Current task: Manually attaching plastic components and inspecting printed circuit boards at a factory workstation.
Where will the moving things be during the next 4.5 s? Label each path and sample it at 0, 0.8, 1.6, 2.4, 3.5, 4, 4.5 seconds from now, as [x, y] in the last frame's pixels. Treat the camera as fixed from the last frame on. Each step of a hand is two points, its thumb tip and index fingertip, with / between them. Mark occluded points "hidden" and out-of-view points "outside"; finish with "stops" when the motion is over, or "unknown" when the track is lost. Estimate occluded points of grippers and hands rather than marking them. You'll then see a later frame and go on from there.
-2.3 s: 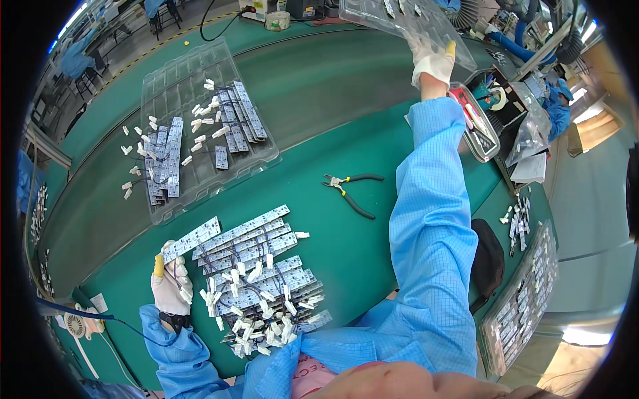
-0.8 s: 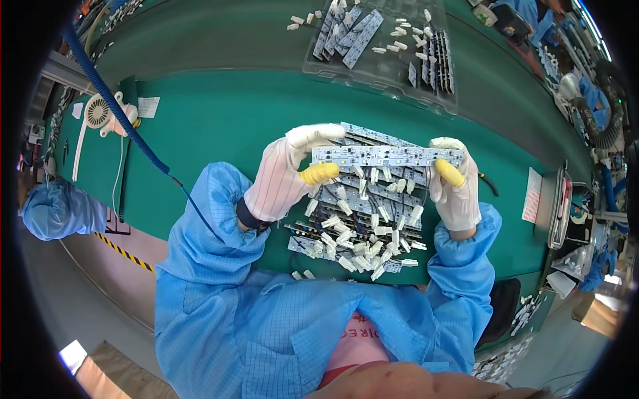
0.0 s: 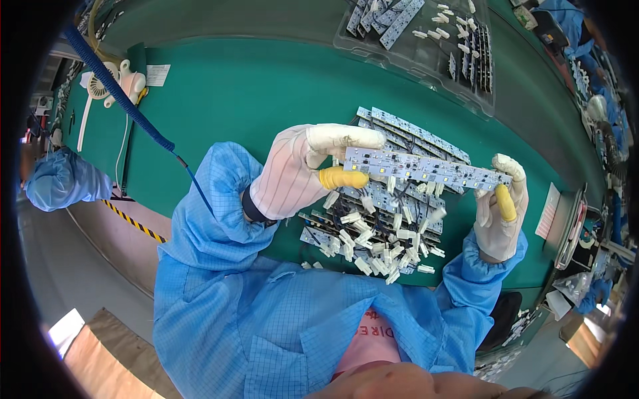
yellow and black cutting pliers: hidden hidden [510, 184] [474, 168] hidden hidden hidden
LED circuit board strip with wires: [429, 170] [423, 166] [417, 178] [413, 186] [424, 165] stops
left hand: [359, 187]/[365, 137] [362, 172]/[357, 132] [366, 169]/[367, 136] [367, 178]/[370, 145] [361, 187]/[367, 133] [347, 162]/[352, 120] [333, 135]/[335, 105]
right hand: [506, 189]/[497, 157] [511, 199]/[492, 163] [501, 199]/[507, 182] [472, 181]/[482, 165] [495, 182]/[494, 159] [511, 216]/[499, 174] [507, 220]/[486, 173]

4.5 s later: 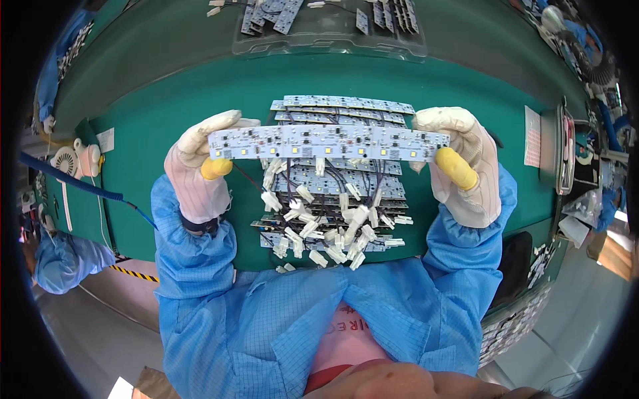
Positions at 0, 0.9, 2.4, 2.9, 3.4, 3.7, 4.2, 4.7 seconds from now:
yellow and black cutting pliers: hidden [478, 129] [478, 129] [478, 129] [478, 129] [478, 129] [364, 147] [353, 148]
LED circuit board strip with wires: [329, 142] [335, 137] [319, 127] [317, 131] [299, 130] [293, 143] [285, 156] [280, 156]
left hand: [234, 144]/[233, 113] [224, 126]/[234, 99] [245, 145]/[242, 106] [237, 159]/[238, 109] [231, 149]/[218, 80] [247, 136]/[208, 92] [256, 157]/[217, 103] [257, 152]/[209, 103]
right hand: [453, 164]/[422, 117] [473, 175]/[410, 121] [433, 138]/[421, 104] [429, 131]/[417, 109] [404, 171]/[400, 127] [460, 145]/[493, 106] [369, 171]/[380, 133] [358, 166]/[363, 128]

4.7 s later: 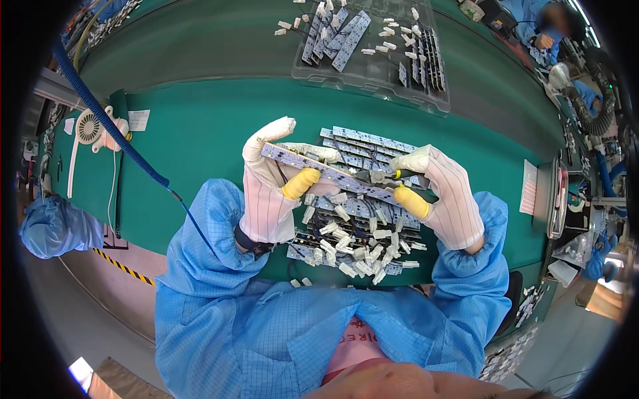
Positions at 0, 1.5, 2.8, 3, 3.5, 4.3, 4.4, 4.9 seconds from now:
yellow and black cutting pliers: [395, 179] hidden hidden [491, 187] stops
LED circuit board strip with wires: [334, 176] [371, 161] [366, 155] [365, 160] [381, 165] [363, 148] [351, 144] [238, 120]
LED circuit board strip with wires: [380, 141] [380, 141] [380, 141] [380, 141] [380, 141] [380, 141] [380, 141] [395, 151]
left hand: [316, 168]/[278, 116] [304, 166]/[297, 127] [300, 142]/[300, 116] [297, 139]/[295, 116] [301, 157]/[306, 146] [286, 130]/[308, 119] [263, 120]/[279, 105] [245, 111]/[247, 82]
right hand: [394, 194]/[401, 165] [458, 175]/[441, 152] [456, 186]/[439, 155] [447, 192]/[431, 159] [472, 165]/[438, 168] [454, 167]/[428, 143] [444, 164]/[434, 131] [443, 170]/[448, 149]

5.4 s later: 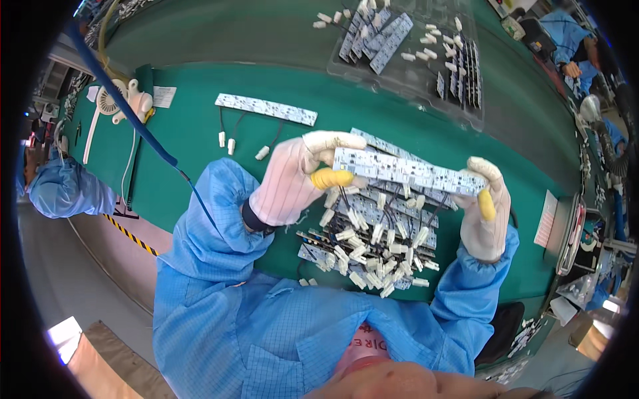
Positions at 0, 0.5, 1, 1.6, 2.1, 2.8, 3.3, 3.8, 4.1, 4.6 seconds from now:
LED circuit board strip with wires: [411, 173] [411, 174] [409, 174] [409, 175] [412, 175] [411, 174] [413, 175] [414, 180] [414, 186] [409, 188]
left hand: [355, 180]/[359, 145] [360, 177]/[362, 144] [355, 176]/[359, 144] [358, 178]/[359, 147] [357, 176]/[362, 149] [353, 173]/[360, 146] [355, 173]/[359, 146] [357, 196]/[358, 154] [352, 203]/[357, 159] [345, 197]/[352, 154]
right hand: [477, 193]/[475, 165] [478, 185]/[469, 169] [470, 187]/[469, 174] [470, 191]/[468, 176] [473, 188]/[470, 174] [478, 188]/[468, 175] [480, 187]/[471, 172] [480, 195]/[478, 176] [483, 200]/[485, 178] [487, 207]/[485, 185]

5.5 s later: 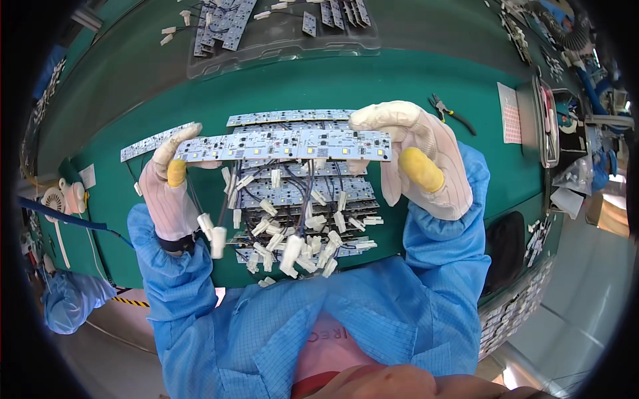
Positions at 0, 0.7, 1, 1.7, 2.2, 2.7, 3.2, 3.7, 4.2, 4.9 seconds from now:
LED circuit board strip with wires: [284, 146] [292, 143] [279, 129] [272, 137] [283, 136] [294, 137] [279, 139] [293, 138] [279, 139] [271, 127]
left hand: [192, 150]/[191, 128] [209, 191]/[199, 143] [196, 152]/[185, 117] [182, 141]/[180, 115] [197, 198]/[189, 138] [191, 153]/[198, 138] [162, 159]/[197, 146] [190, 163]/[197, 151] [175, 151]/[192, 140] [177, 156]/[194, 120]
right hand: [397, 162]/[364, 122] [387, 123]/[372, 98] [376, 142]/[367, 105] [384, 159]/[354, 115] [390, 112]/[365, 91] [398, 144]/[369, 125] [401, 121]/[362, 123] [398, 121]/[370, 108] [394, 124]/[359, 121] [378, 140]/[355, 90]

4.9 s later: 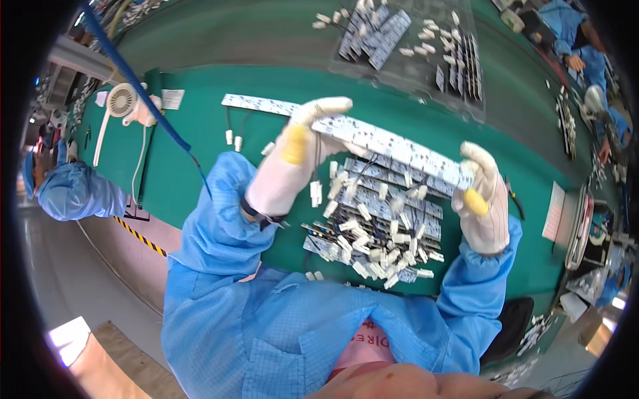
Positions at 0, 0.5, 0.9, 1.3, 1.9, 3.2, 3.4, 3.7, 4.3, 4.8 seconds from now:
LED circuit board strip with wires: [394, 148] [272, 104] stops
LED circuit board strip with wires: [403, 145] [403, 145] [421, 164] [412, 163] [412, 167] [401, 162] [400, 162] [405, 168] [404, 161] [398, 157]
left hand: [325, 129]/[341, 108] [231, 83]/[233, 69] [350, 132]/[351, 100] [353, 171]/[354, 133] [347, 179]/[354, 143] [327, 127]/[332, 109] [329, 145]/[329, 114] [344, 175]/[350, 136] [343, 164]/[347, 127] [328, 128]/[330, 103]
right hand: [478, 194]/[466, 150] [456, 173]/[462, 147] [491, 184]/[503, 168] [490, 174]/[488, 152] [496, 197]/[482, 159] [495, 201]/[477, 168] [489, 190]/[476, 167] [492, 185]/[478, 163] [497, 190]/[475, 161] [485, 200]/[465, 169]

